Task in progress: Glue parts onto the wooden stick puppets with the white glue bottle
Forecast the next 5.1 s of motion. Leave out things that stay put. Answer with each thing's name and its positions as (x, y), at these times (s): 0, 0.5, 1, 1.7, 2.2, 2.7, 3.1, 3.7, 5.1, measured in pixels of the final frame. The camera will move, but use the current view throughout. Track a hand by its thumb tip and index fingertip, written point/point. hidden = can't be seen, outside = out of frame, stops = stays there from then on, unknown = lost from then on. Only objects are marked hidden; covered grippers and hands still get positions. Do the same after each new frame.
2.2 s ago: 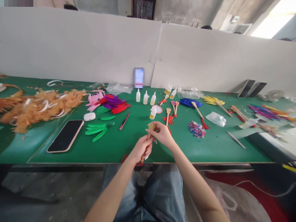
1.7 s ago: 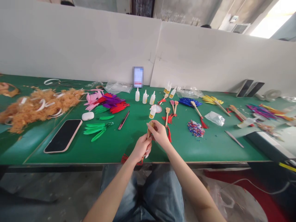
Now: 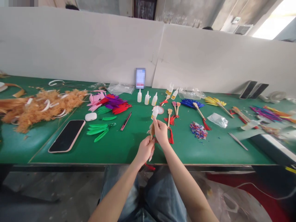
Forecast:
right hand: (154, 118)/(156, 129) (149, 121)/(149, 129) (153, 119)/(150, 129) (152, 119)/(147, 126) (148, 120)/(148, 126) (149, 121)/(145, 123) (153, 120)/(145, 121) (148, 121)/(147, 127) (150, 125)/(146, 126)

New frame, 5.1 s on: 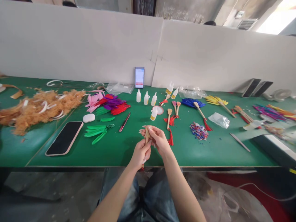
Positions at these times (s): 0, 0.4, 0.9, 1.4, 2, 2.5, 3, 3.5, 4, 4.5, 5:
wooden paddle stick with red tassel: (147, 142) (146, 143) (146, 142) (145, 142) (145, 142) (145, 141) (144, 140) (142, 144) (141, 152) (139, 144) (149, 142)
left hand: (153, 140)/(150, 146) (153, 140)/(150, 146) (153, 140)/(148, 146) (152, 139)/(149, 146) (152, 139)/(150, 145) (151, 138)/(150, 144) (150, 137)/(148, 144) (149, 139)/(148, 145) (146, 143)/(145, 150) (146, 134)/(152, 142) (154, 132)/(160, 143)
right hand: (148, 128)/(144, 128) (147, 124)/(144, 129) (152, 121)/(145, 129) (146, 122)/(144, 127) (152, 120)/(145, 125) (146, 123)/(146, 125) (147, 120)/(146, 126) (143, 126)/(146, 130) (148, 129)/(150, 133) (194, 129)/(197, 134) (176, 127)/(173, 117)

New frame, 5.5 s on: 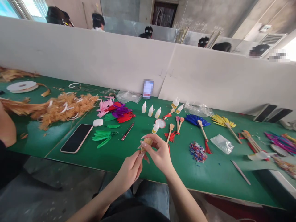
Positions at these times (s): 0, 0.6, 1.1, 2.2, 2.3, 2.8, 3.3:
wooden paddle stick with red tassel: (142, 154) (140, 150) stops
white glue bottle with yellow label: (156, 127) (156, 127) (156, 127) (152, 122) (145, 117) (142, 122) (138, 126)
left hand: (145, 153)/(144, 164) (125, 151)/(126, 155) (128, 131)/(128, 128) (152, 128)/(155, 122) (151, 121)/(152, 120) (146, 122)/(147, 119) (131, 113)/(138, 124)
right hand: (142, 143)/(143, 139) (141, 134)/(143, 129) (155, 130)/(160, 127) (158, 133)/(164, 127) (159, 133)/(165, 127) (158, 132)/(164, 127) (156, 129)/(161, 125)

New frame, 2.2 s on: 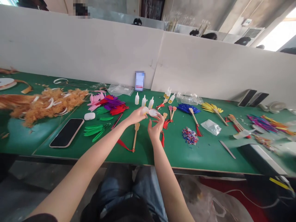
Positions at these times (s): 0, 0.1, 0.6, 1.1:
white glue bottle with yellow label: (145, 112) (137, 106) (135, 112) (130, 116)
left hand: (146, 117)/(148, 111) (143, 110)/(144, 109) (138, 110)/(140, 108) (123, 102)/(130, 113)

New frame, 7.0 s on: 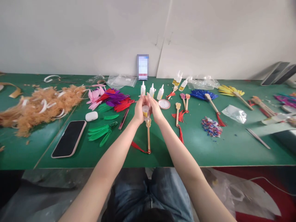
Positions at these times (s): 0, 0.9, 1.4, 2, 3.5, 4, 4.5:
right hand: (148, 95)/(144, 100) (161, 114)/(157, 114) (137, 152)/(135, 139) stops

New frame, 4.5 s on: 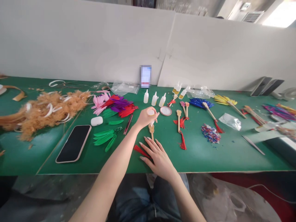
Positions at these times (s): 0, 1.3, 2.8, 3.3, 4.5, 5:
left hand: (158, 112)/(155, 114) (153, 107)/(150, 110) (158, 110)/(154, 113) (159, 111)/(154, 114) (161, 113)/(156, 116) (161, 114)/(156, 116)

